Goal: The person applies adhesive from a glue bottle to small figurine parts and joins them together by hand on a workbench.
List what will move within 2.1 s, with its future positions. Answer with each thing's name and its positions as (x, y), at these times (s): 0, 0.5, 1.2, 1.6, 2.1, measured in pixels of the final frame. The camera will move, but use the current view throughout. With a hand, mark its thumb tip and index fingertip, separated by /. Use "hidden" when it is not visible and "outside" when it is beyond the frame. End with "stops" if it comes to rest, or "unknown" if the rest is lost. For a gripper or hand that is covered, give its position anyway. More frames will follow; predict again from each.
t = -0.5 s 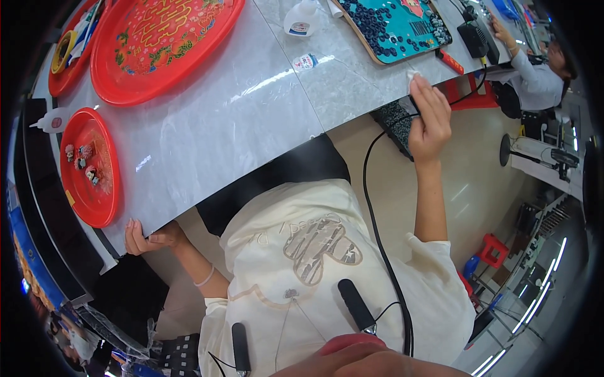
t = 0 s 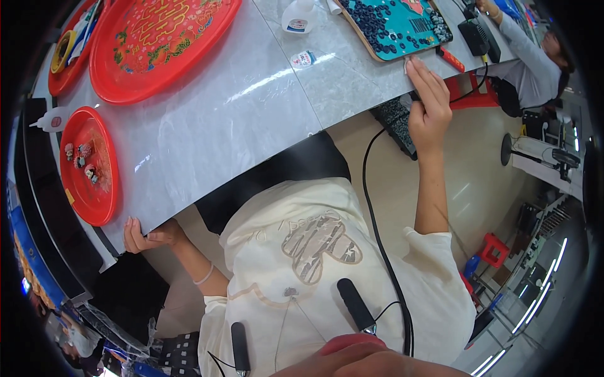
small white tissue wad: (408, 65) (393, 74) (412, 62) (409, 95) (414, 75)
right hand: (427, 94)/(414, 65) (406, 107)/(397, 82) (417, 70)/(418, 64) (418, 90)/(417, 85) (417, 81)/(417, 76)

